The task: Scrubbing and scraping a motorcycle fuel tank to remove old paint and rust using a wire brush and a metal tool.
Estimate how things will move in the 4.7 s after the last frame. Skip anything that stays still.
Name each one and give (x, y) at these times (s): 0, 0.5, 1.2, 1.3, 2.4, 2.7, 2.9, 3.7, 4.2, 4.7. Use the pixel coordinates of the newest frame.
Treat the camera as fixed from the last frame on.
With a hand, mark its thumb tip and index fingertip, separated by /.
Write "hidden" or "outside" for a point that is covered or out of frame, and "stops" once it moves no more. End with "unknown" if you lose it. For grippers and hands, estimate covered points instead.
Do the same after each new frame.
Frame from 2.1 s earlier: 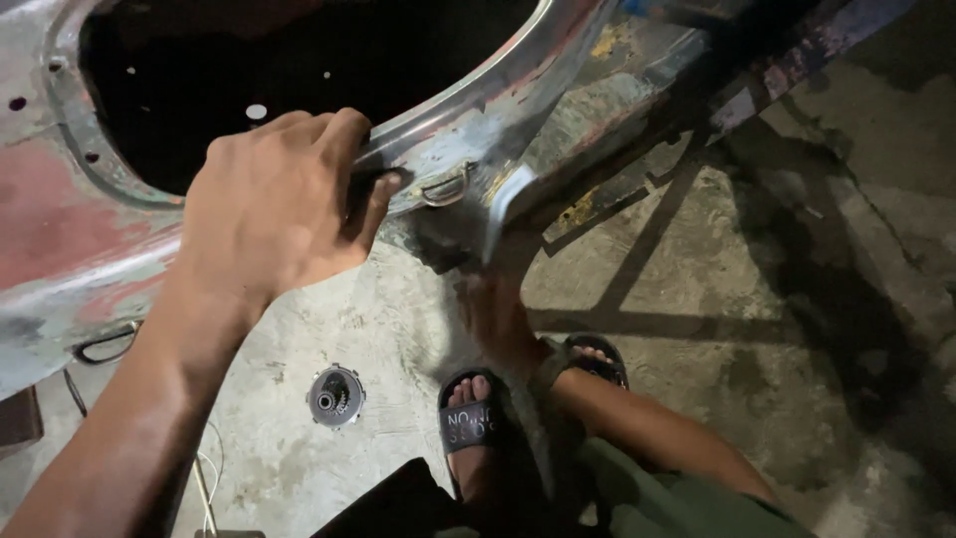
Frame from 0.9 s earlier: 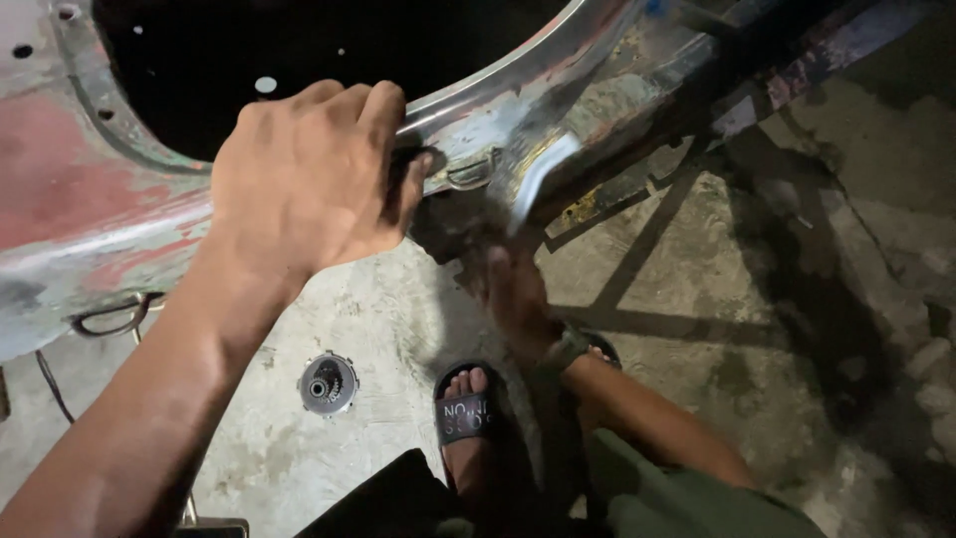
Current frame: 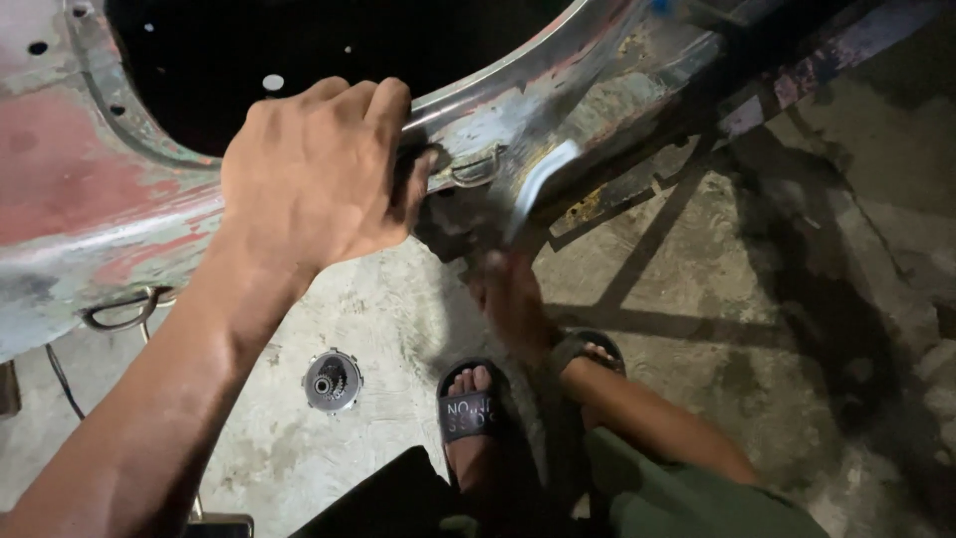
wire brush with red handle: (518, 214) (516, 213) (523, 208) (536, 195) (522, 212) (531, 204) (519, 217) (543, 187) (538, 196) (539, 194)
right hand: (492, 258)/(485, 290) (493, 258)/(484, 293) (498, 250)/(490, 283) (504, 242)/(496, 261) (493, 258)/(480, 289) (497, 252)/(489, 289) (498, 260)/(487, 284) (511, 237)/(499, 248) (506, 243)/(495, 267) (508, 240)/(496, 261)

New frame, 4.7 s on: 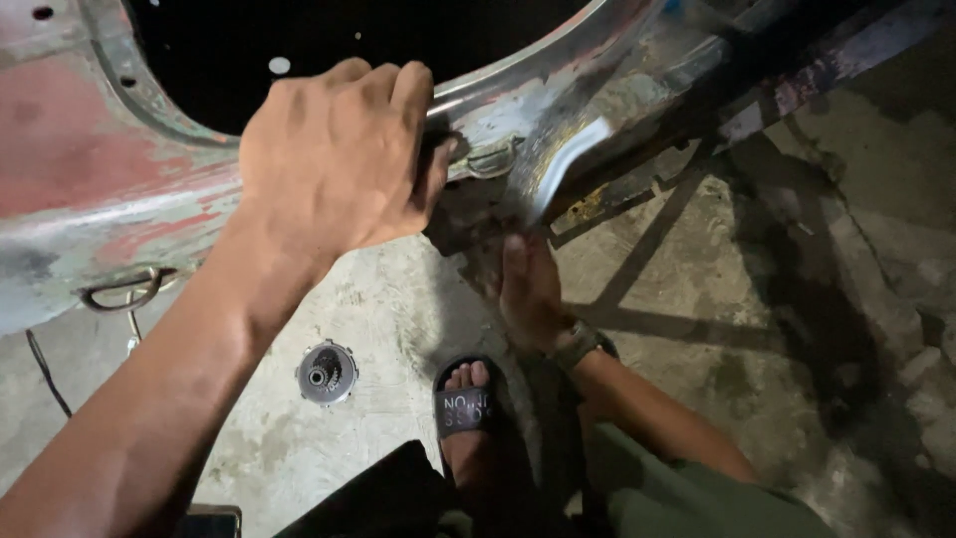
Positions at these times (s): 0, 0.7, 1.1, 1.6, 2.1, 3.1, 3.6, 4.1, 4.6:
wire brush with red handle: (544, 191) (538, 199) (548, 187) (542, 191) (554, 183) (584, 163) (595, 150) (683, 28) (655, 113)
left hand: (439, 132)/(387, 106) (441, 135)/(392, 110) (439, 133)/(390, 108) (439, 135)/(389, 108) (446, 126)/(398, 96) (454, 117)/(404, 93) (458, 112)/(408, 89) (457, 98)/(408, 70) (468, 115)/(425, 103)
right hand: (511, 237)/(497, 258) (510, 243)/(500, 265) (514, 232)/(506, 264) (507, 238)/(496, 269) (528, 230)/(515, 236) (556, 208)/(544, 223) (564, 198)/(549, 232) (681, 115)/(678, 141) (655, 150)/(592, 172)

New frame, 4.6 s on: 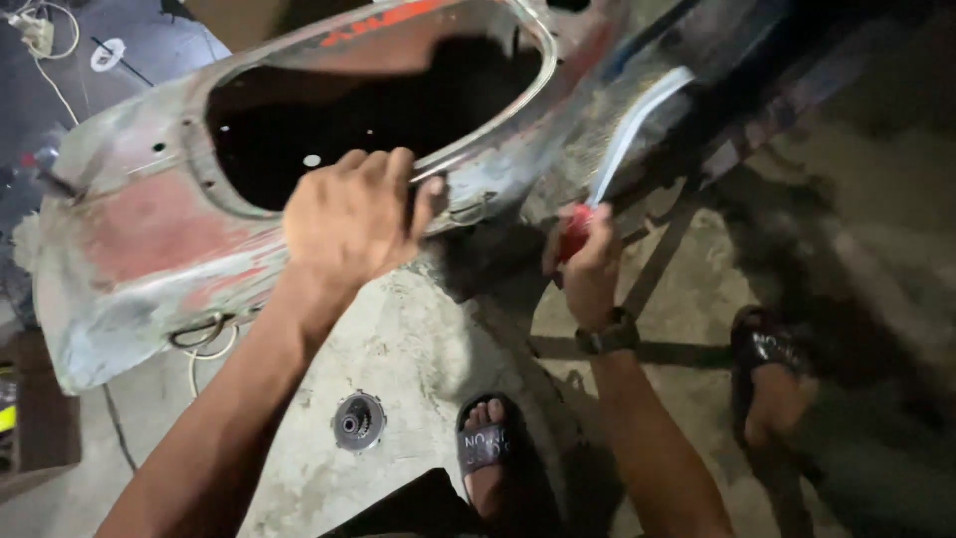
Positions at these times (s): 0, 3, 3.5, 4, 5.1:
wire brush with red handle: (606, 170) (506, 220) (504, 231) (510, 214) (526, 201)
left hand: (429, 188)/(395, 179) (391, 153)/(334, 188) (394, 154)/(340, 189) (397, 153)/(341, 189) (422, 159)/(370, 183)
right hand: (609, 202)/(558, 223) (483, 261)/(472, 280) (486, 266)/(477, 279) (483, 261)/(477, 265) (504, 244)/(507, 237)

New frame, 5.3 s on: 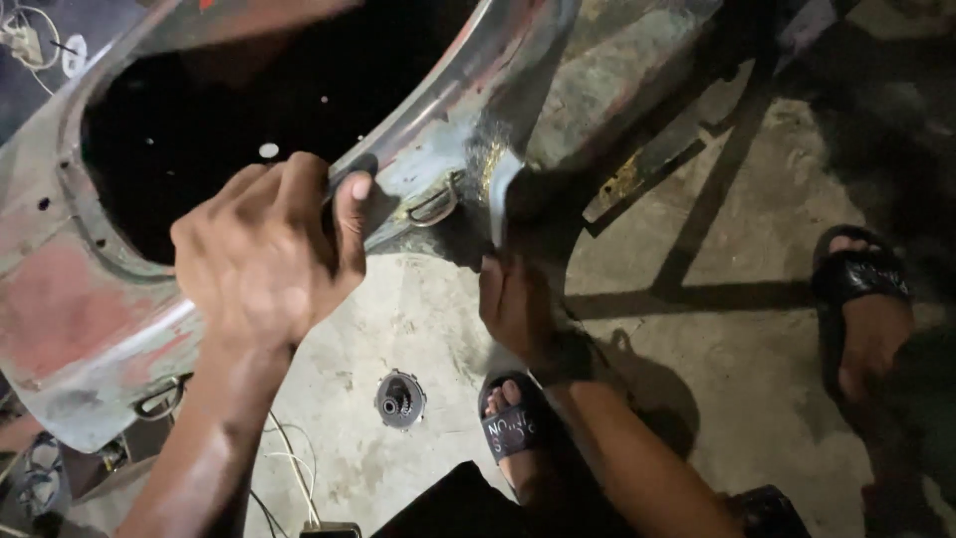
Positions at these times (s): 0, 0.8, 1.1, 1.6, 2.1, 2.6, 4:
wire brush with red handle: (497, 217) (510, 199) (519, 151) (496, 200) (567, 108) (538, 162) (560, 167)
left hand: (357, 163)/(317, 206) (379, 153)/(334, 193) (374, 147)/(328, 193) (371, 144)/(325, 192) (367, 149)/(320, 198) (375, 161)/(328, 189) (403, 219)/(358, 184)
right hand: (486, 260)/(494, 257) (498, 242)/(512, 214) (499, 218)/(508, 198) (489, 241)/(502, 226) (543, 164)/(542, 164) (519, 218)/(525, 210) (535, 225)/(535, 221)

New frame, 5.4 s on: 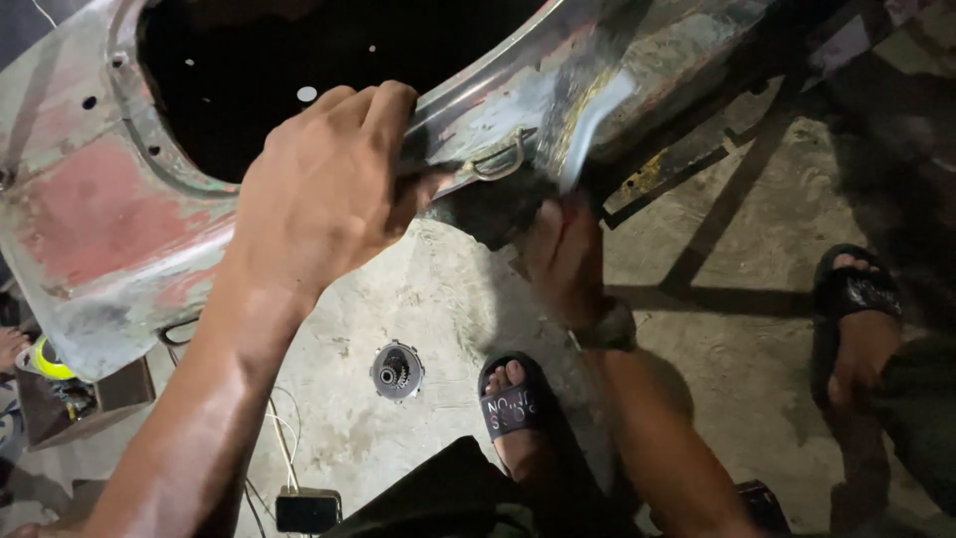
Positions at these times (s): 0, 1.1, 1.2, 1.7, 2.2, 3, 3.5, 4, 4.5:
wire brush with red handle: (575, 160) (591, 121) (609, 103) (616, 89) (630, 50) outside (518, 78) (619, 20) outside
left hand: (449, 175)/(396, 117) (438, 110)/(382, 108) (447, 120)/(382, 107) (433, 89)/(381, 128) (414, 83)/(376, 126) (441, 136)/(368, 126) (439, 132)/(362, 127) (432, 147)/(370, 109) (424, 141)/(369, 96)
right hand: (545, 210)/(544, 202) (552, 181)/(544, 182) (564, 162)/(554, 183) (577, 157)/(566, 168) (593, 128)/(591, 134) (609, 88)/(610, 117) (551, 144)/(554, 171) (586, 107)/(594, 143) (595, 78)/(605, 117)

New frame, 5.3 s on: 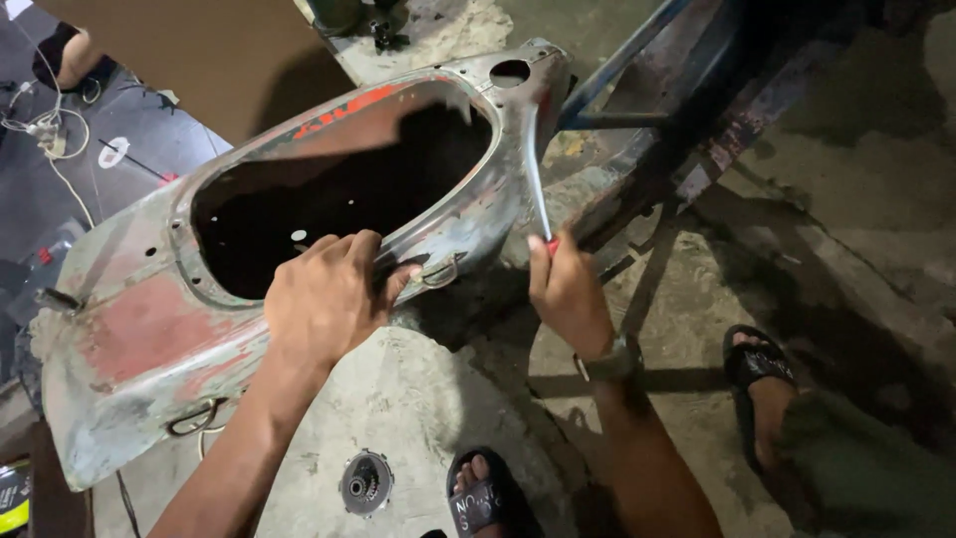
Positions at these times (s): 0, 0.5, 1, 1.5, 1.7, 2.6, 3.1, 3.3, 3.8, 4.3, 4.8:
wire brush with red handle: (538, 194) (508, 186) (505, 216) (501, 233) (526, 157) (521, 189) (587, 213) (568, 223) (543, 185) (540, 180) (541, 202)
left hand: (410, 278)/(370, 259) (413, 278)/(371, 257) (412, 281)/(374, 263) (411, 277)/(370, 263) (410, 275)/(370, 256) (408, 279)/(363, 264) (403, 281)/(358, 266) (402, 286)/(357, 266) (399, 286)/(351, 269) (399, 279)/(353, 276) (400, 280)/(354, 280)
right hand: (526, 247)/(531, 265) (503, 243)/(520, 256) (510, 260)/(520, 282) (508, 280)/(518, 299) (517, 207)/(532, 227) (510, 243)/(525, 258) (579, 260)/(587, 253) (561, 279)/(566, 262) (532, 242)/(544, 216) (529, 243)/(539, 214) (519, 258)/(518, 248)

